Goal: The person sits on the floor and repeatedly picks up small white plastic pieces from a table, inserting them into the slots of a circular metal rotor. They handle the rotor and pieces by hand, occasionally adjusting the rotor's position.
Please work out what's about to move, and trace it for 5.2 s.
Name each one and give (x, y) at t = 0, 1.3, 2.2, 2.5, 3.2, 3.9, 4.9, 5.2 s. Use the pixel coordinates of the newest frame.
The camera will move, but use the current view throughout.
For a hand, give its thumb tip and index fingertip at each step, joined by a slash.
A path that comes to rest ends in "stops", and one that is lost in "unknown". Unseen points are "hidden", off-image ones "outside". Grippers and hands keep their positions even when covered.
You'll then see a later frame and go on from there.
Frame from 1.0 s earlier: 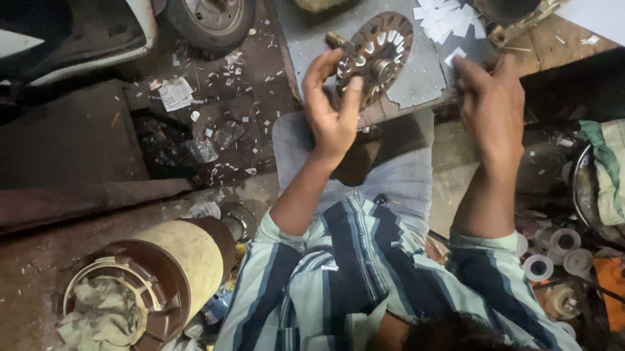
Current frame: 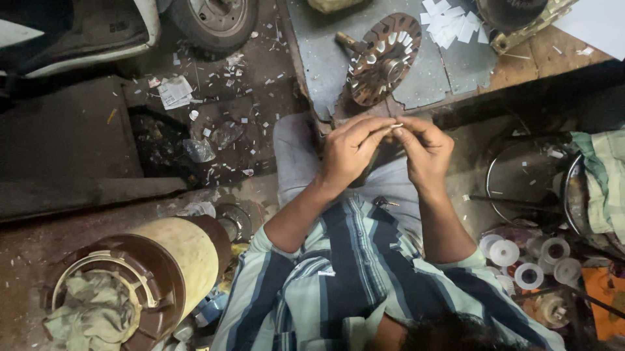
round slotted metal rotor with shaft: (385, 59) (378, 43) (382, 45) (379, 50) (381, 52) (378, 49) (370, 57) (369, 61)
small white plastic piece: (396, 126) (370, 64) (368, 46) hidden hidden hidden hidden hidden
left hand: (387, 129)/(388, 119) (362, 79)/(339, 39) (358, 63)/(359, 37) (357, 65)/(362, 40) (358, 66)/(362, 39) (353, 65)/(357, 33) (339, 65)/(345, 41) (336, 72)/(342, 49)
right hand: (398, 131)/(399, 122) (382, 69)/(386, 63) (376, 52)/(381, 49) (367, 46)/(390, 26) (384, 45)/(394, 20) (383, 40)/(388, 5) (369, 64)/(368, 44) (364, 76)/(359, 60)

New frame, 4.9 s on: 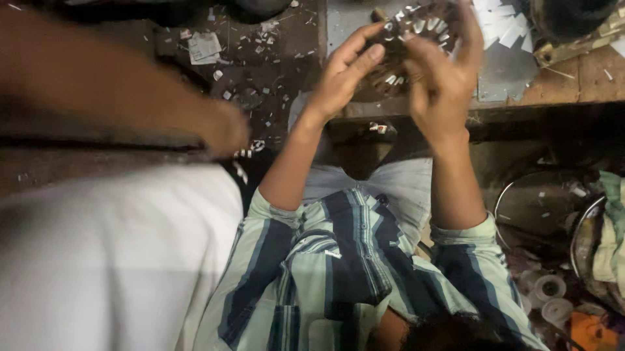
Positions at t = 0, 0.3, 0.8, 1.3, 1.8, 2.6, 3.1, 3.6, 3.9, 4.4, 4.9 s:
round slotted metal rotor with shaft: (415, 46) (411, 50) (414, 49) (422, 53) (434, 51) (428, 49) (428, 49) (428, 49) (428, 49) (428, 49) (439, 52)
small white plastic piece: hidden hidden hidden hidden (540, 42) (450, 121) (420, 138) (418, 141) (415, 133) (427, 94) (440, 52)
left hand: (380, 49)/(391, 23) (376, 55)/(387, 32) (376, 60)/(384, 19) (402, 67)/(401, 23) (418, 70)/(414, 21) (413, 120)/(416, 111) (414, 140)/(418, 133) (414, 143)/(421, 135) (405, 131)/(410, 125) (392, 60)/(383, 25) (409, 69)/(410, 49)
right hand: (413, 53)/(418, 30) (404, 65)/(404, 47) (495, 48)/(503, 27) (531, 59)/(551, 20) (532, 50)/(554, 37) (464, 129)/(470, 125) (421, 146)/(421, 138) (420, 141)/(421, 137) (414, 144)/(419, 131) (435, 101)/(440, 95) (450, 67)/(459, 60)

